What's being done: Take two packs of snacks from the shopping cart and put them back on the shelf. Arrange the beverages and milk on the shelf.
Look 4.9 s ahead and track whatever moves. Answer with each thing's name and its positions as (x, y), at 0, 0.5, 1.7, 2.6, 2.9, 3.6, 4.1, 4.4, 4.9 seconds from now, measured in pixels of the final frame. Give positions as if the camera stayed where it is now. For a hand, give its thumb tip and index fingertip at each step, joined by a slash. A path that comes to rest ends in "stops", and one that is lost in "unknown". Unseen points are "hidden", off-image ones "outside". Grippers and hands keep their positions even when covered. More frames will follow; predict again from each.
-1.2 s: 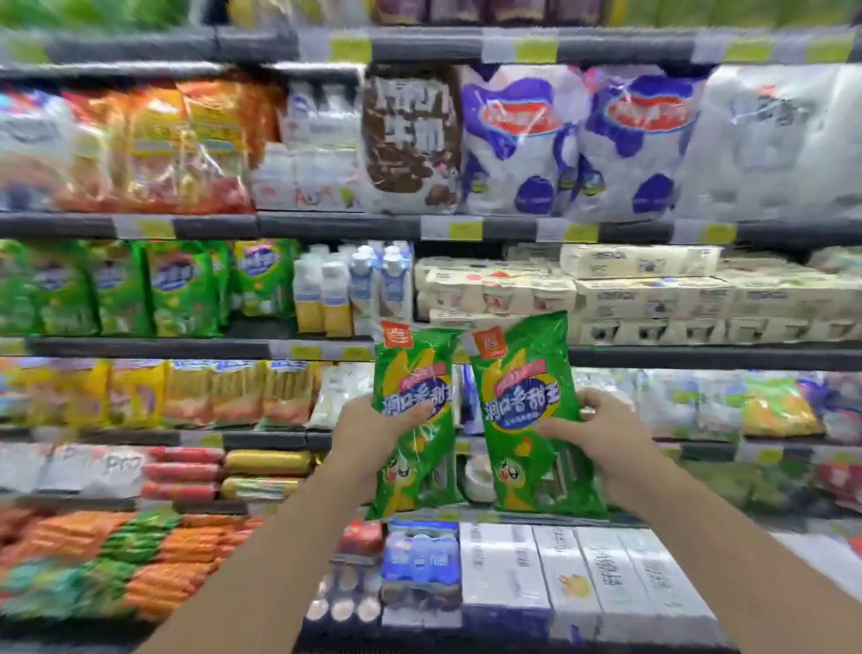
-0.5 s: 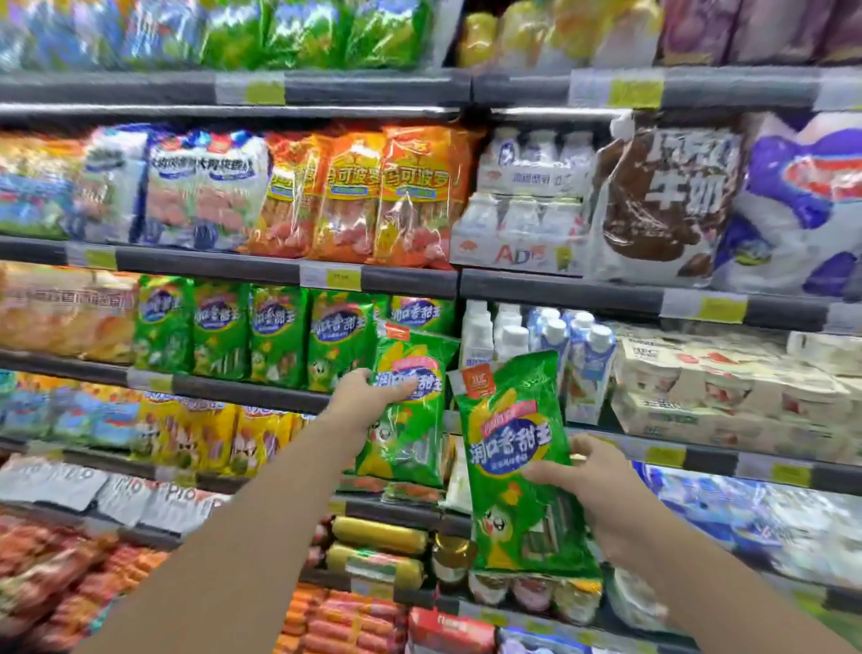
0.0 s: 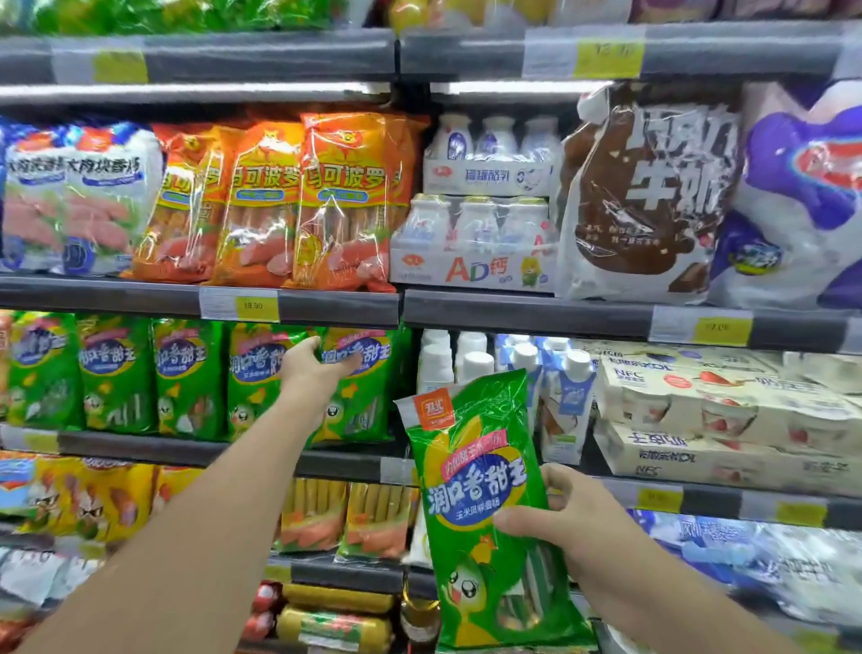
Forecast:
green corn sausage pack: (490, 515) (392, 472) (334, 387) (343, 386) stops
yellow and white yogurt carton: (436, 380) (436, 380) (436, 380) (435, 395) (434, 396) (433, 399) (431, 377) stops
yellow and white yogurt carton: (477, 371) (477, 371) (477, 371) (475, 403) (474, 402) (467, 400) (488, 424) stops
blue and white coconut milk carton: (523, 378) (523, 378) (523, 378) (523, 378) (523, 378) (523, 378) (518, 401) stops
left hand: (362, 350)/(313, 336) (328, 428)/(333, 392) (323, 470)/(317, 433) (455, 419)/(421, 383) (445, 420)/(425, 389) (440, 425)/(426, 392) (516, 395)/(503, 354) (540, 387)/(511, 344) (522, 378)/(513, 354)
right hand: (488, 535)/(499, 491) (394, 480)/(417, 462) (363, 408)/(374, 401) (470, 418)/(494, 342) (474, 422)/(491, 340) (465, 413)/(484, 337) (564, 445)/(599, 419) (557, 445)/(573, 430) (556, 436)/(567, 432)

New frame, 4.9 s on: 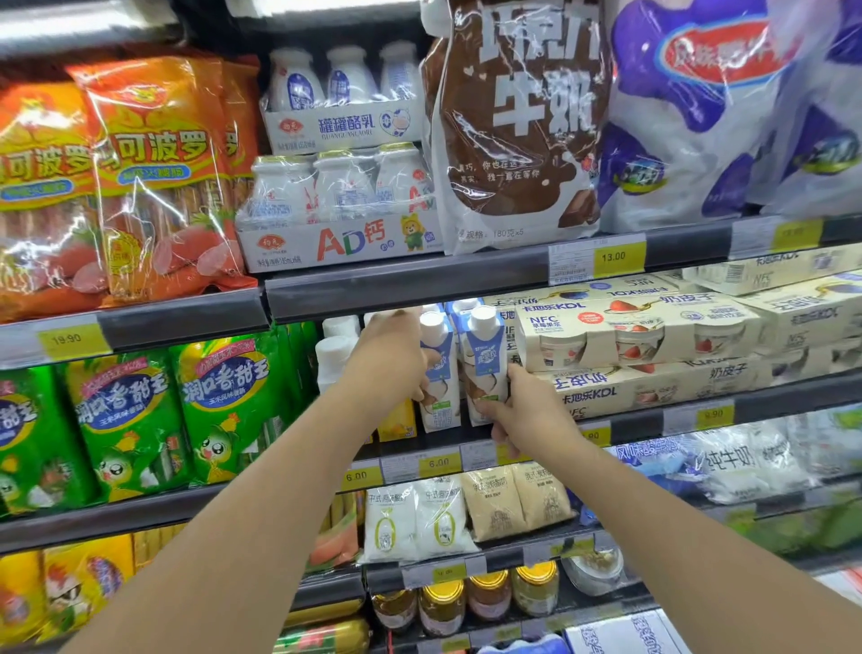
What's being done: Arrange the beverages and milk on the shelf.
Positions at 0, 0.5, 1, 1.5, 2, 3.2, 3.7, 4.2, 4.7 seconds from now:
yellow and white yogurt carton: (333, 372) (333, 372) (333, 372) (333, 372) (333, 372) (339, 395) (337, 397) (345, 424) (345, 424)
yellow and white yogurt carton: (397, 418) (397, 418) (397, 418) (397, 418) (387, 388) stops
left hand: (432, 350)/(421, 324) (429, 350)/(422, 307) (423, 346)/(419, 304) (436, 361)/(417, 334) (387, 367)/(379, 330) (348, 395)/(335, 362) (381, 371)/(349, 318) (400, 371)/(399, 327) (399, 372)/(382, 316)
right hand: (481, 401)/(492, 394) (483, 401)/(489, 391) (487, 405)/(495, 398) (484, 406)/(495, 383) (496, 429)/(517, 404) (473, 415)/(489, 402) stops

